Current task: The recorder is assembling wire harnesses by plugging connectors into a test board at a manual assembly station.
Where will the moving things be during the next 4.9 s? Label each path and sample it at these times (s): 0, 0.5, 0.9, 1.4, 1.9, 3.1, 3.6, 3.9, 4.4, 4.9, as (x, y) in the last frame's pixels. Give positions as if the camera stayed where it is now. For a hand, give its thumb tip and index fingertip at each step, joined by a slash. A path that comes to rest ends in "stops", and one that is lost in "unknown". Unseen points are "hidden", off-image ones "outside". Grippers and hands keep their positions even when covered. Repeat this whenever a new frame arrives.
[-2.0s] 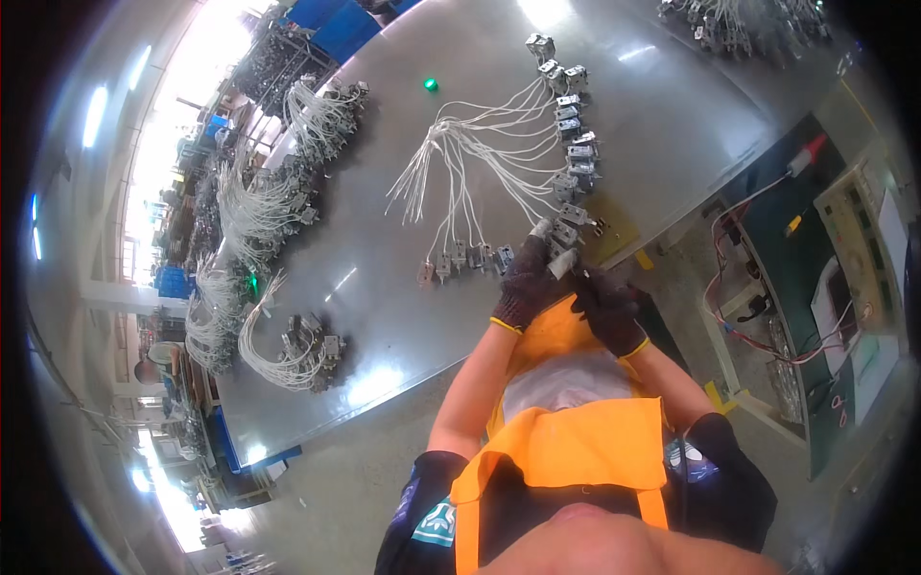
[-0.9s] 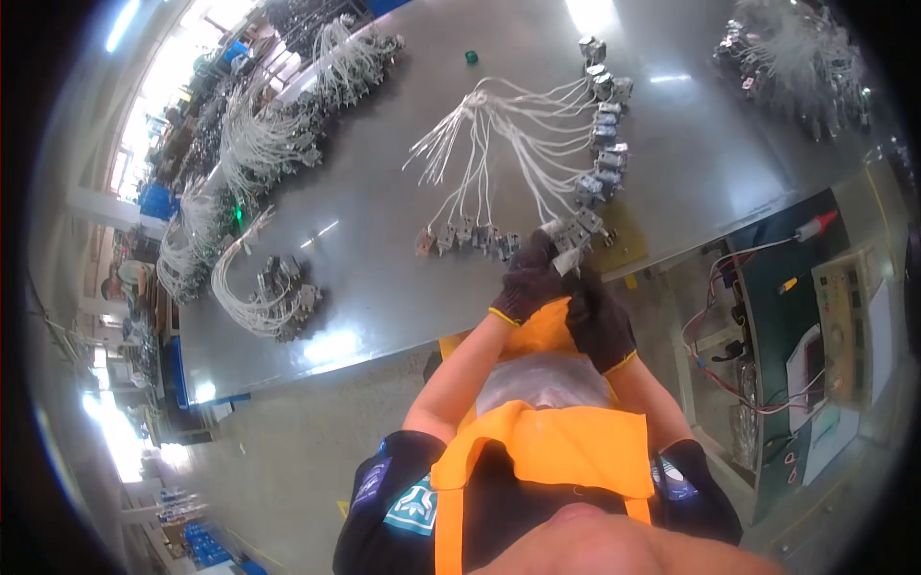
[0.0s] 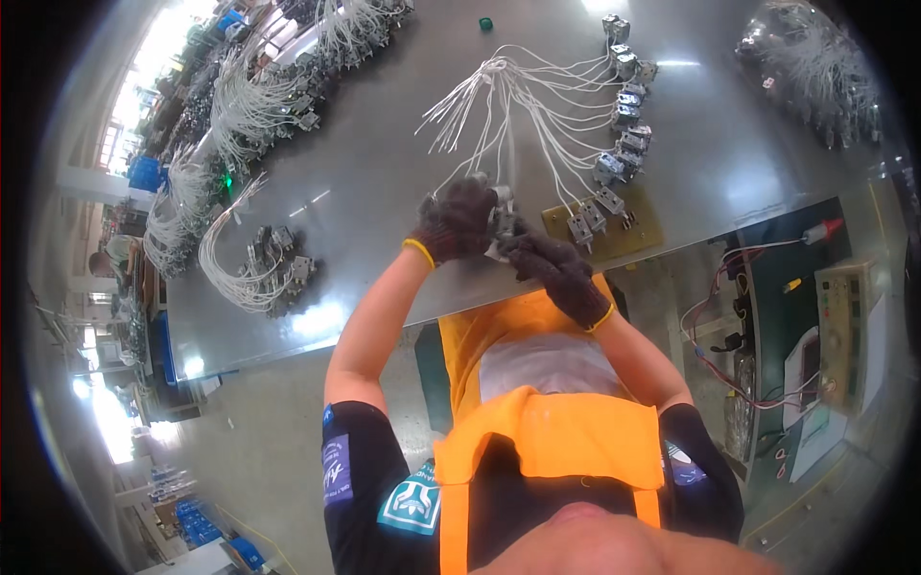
tied bundle of white wires with metal connectors: (544, 129) (538, 132) (531, 139) (530, 142) (554, 134) (548, 133) stops
small dark-handled metal adjusting key: (511, 250) (528, 248) (543, 251) (591, 233) (636, 216) (590, 256) (590, 265) (622, 202) (597, 262) (596, 271)
left hand: (501, 242)/(505, 192) (502, 228)/(508, 208) (528, 251)/(532, 209) (522, 242)/(518, 201) (558, 246)/(553, 208) (581, 239)/(570, 222) (563, 248)/(556, 217) (570, 237)/(552, 203) (568, 247)/(566, 211) (556, 244)/(558, 208)
right hand: (520, 256)/(508, 249) (535, 255)/(526, 247) (549, 255)/(539, 249) (572, 270)/(558, 258) (652, 208)/(639, 205) (591, 268)/(589, 253) (602, 266)/(592, 276) (636, 214)/(623, 202) (589, 275)/(587, 254) (592, 286)/(597, 259)

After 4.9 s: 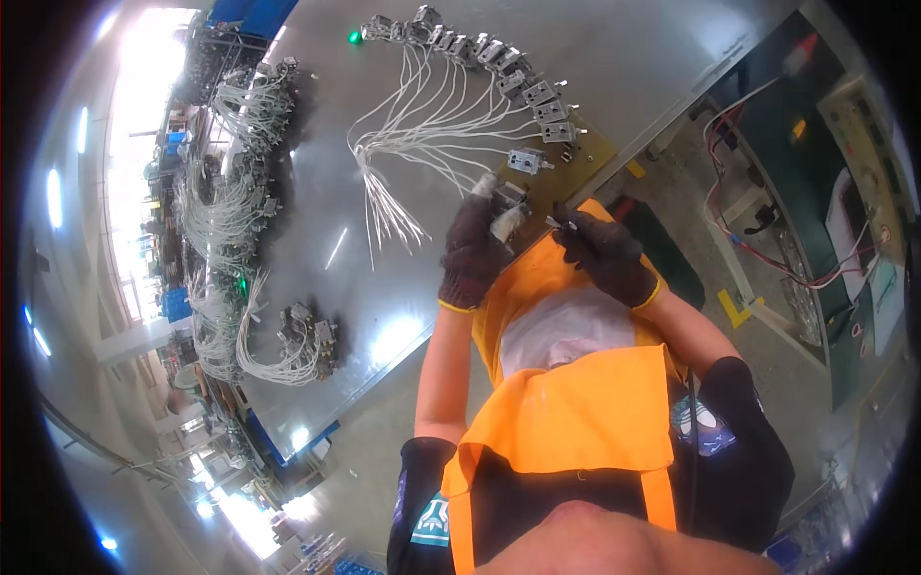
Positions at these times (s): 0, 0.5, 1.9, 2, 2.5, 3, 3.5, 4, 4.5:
tied bundle of white wires with metal connectors: (446, 122) (449, 125) (445, 120) (443, 119) (439, 123) (439, 126) (443, 126) (442, 109) (435, 107)
small dark-handled metal adjusting key: (558, 223) (549, 223) (547, 214) (548, 216) (551, 224) (507, 221) (535, 206) (563, 191) (552, 180)
left hand: (509, 214)/(493, 178) (523, 211)/(507, 176) (536, 197)/(509, 174) (539, 195)/(513, 171) (525, 211)/(504, 183) (532, 269)/(471, 221) (499, 256)/(479, 217) (528, 203)/(493, 173) (527, 193)/(501, 169)
right hand: (561, 239)/(554, 210) (550, 232)/(538, 206) (548, 231)/(541, 214) (550, 225)/(540, 209) (560, 209)/(547, 224) (520, 222)/(510, 213) (522, 208)/(514, 199) (573, 190)/(563, 184) (547, 225)/(531, 209)

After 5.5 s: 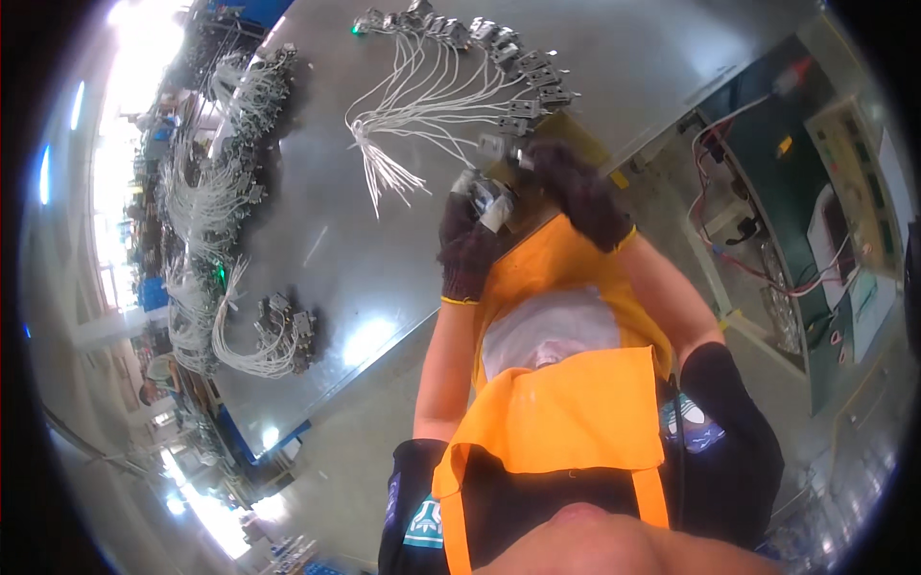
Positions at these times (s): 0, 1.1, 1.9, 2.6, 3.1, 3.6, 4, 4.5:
tied bundle of white wires with metal connectors: (443, 103) (441, 104) (438, 109) (443, 99) (432, 92) (457, 91) (443, 83) (407, 77)
small dark-handled metal adjusting key: (522, 158) hidden (528, 221) (543, 220) hidden hidden hidden hidden
left hand: (502, 204)/(477, 173) (519, 189)/(503, 171) (510, 218)/(481, 179) (516, 204)/(497, 169) (523, 182)/(509, 160) (365, 193)/(368, 168) (361, 102)/(375, 99) (320, 53)/(320, 38)
right hand: (546, 175)/(532, 160) (532, 223)/(525, 200) (546, 201)/(531, 219) (550, 220)/(540, 208) (539, 218)/(521, 213) (669, 182)/(663, 170) (756, 151)/(778, 136) (482, 6)/outside

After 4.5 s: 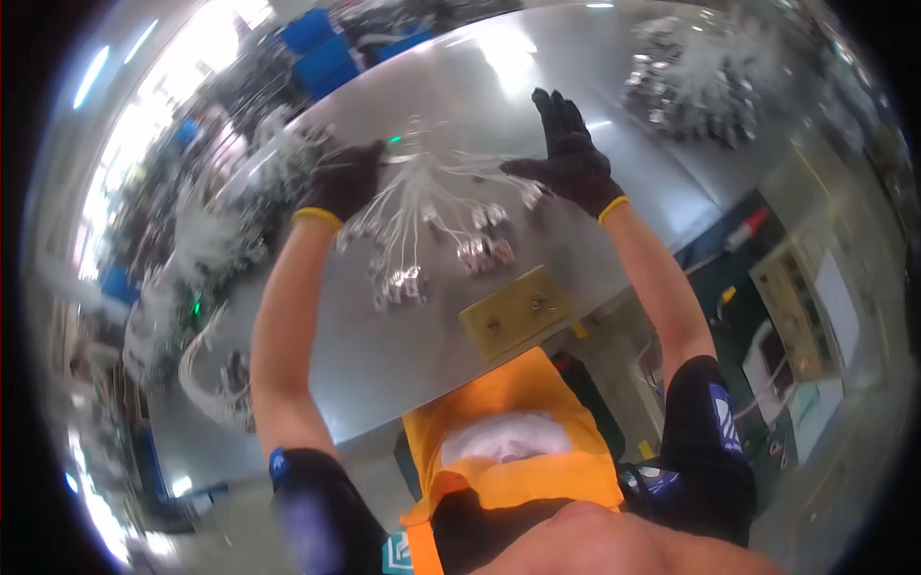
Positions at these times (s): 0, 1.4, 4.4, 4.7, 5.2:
tied bundle of white wires with metal connectors: (429, 208) (661, 105) hidden hidden hidden
tied bundle of white wires with metal connectors: (220, 381) (220, 381) (388, 329) (376, 320) (387, 292)
left hand: (372, 162)/(376, 148) (301, 338)/(266, 339) (484, 302)/(479, 300) (471, 316)/(461, 306) (460, 248)/(447, 240)
right hand: (507, 170)/(542, 93) (656, 155)/(658, 142) (488, 215)/(488, 214) (401, 237)/(410, 216) (715, 283)/(735, 274)

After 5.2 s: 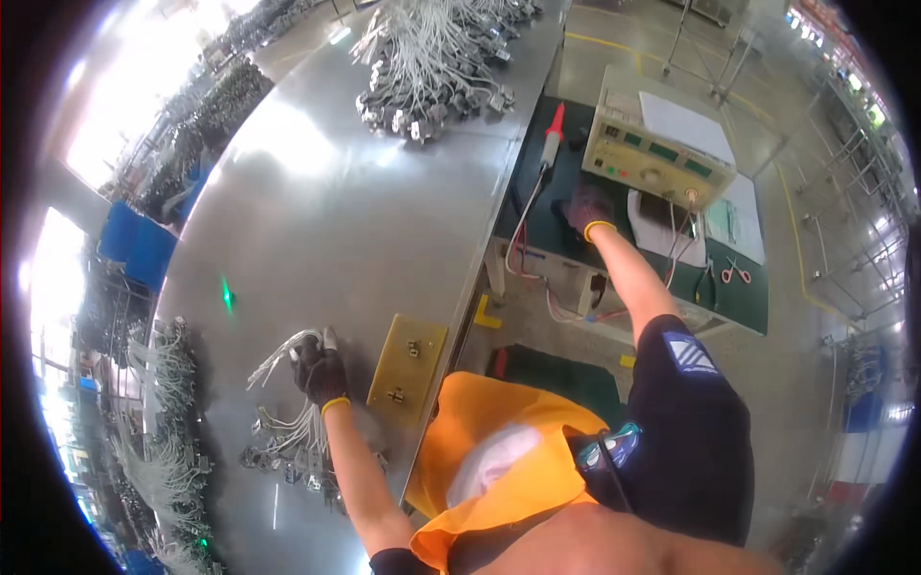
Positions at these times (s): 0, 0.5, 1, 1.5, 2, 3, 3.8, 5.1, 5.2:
tied bundle of white wires with metal connectors: (302, 421) (297, 404) (296, 420) (309, 434) (302, 430) (313, 424) (293, 403) (308, 394) (309, 399)
small yellow-handled screwdriver: (567, 194) (560, 185) (294, 341) (276, 344) (450, 364) hidden hidden hidden hidden
left hand: (331, 340)/(317, 341) (378, 408)/(358, 382) (362, 444)/(341, 423) (322, 465)/(296, 454) (396, 447)/(370, 430) (390, 432)/(354, 416) (350, 417)/(324, 403) (400, 389)/(369, 385) (411, 390)/(377, 386)
right hand: (563, 196)/(576, 175) (547, 178)/(545, 174) (295, 347)/(273, 330) (280, 349)/(269, 340) (455, 383)/(444, 381) (670, 227)/(702, 209) (402, 471)/(388, 462) (422, 378)/(407, 370) (419, 389)/(401, 379)

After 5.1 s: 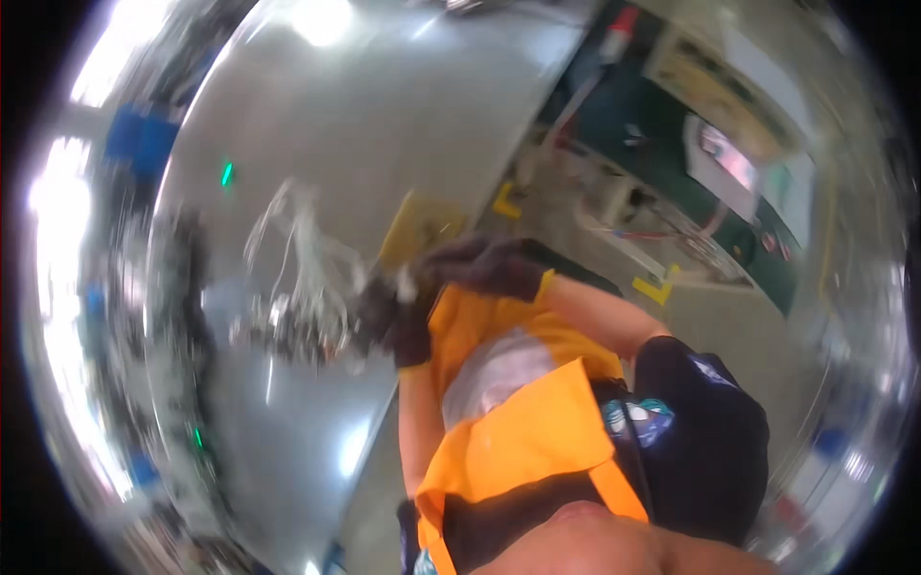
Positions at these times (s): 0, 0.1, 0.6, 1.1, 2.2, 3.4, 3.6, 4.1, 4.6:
tied bundle of white wires with metal connectors: (305, 285) (306, 290) (306, 294) (304, 299) (286, 282) (300, 290) (300, 288) (292, 292) (287, 270)
small yellow-handled screwdriver: hidden hidden hidden hidden (430, 250) hidden hidden (438, 280) (434, 246)
left hand: (407, 280)/(374, 274) (419, 281)/(383, 275) (435, 267)/(397, 247) (429, 260)/(403, 252) (367, 308)/(352, 282) (434, 266)/(396, 250) (429, 266)/(402, 247) (397, 327)/(370, 310) (401, 324)/(388, 305)
right hand: (435, 274)/(418, 263) (430, 288)/(411, 273) (440, 271)/(421, 260) (432, 277)/(426, 271) (427, 267)/(416, 250) (432, 274)/(421, 262) (430, 271)/(432, 265) (428, 311)/(397, 291) (418, 265)/(396, 244)

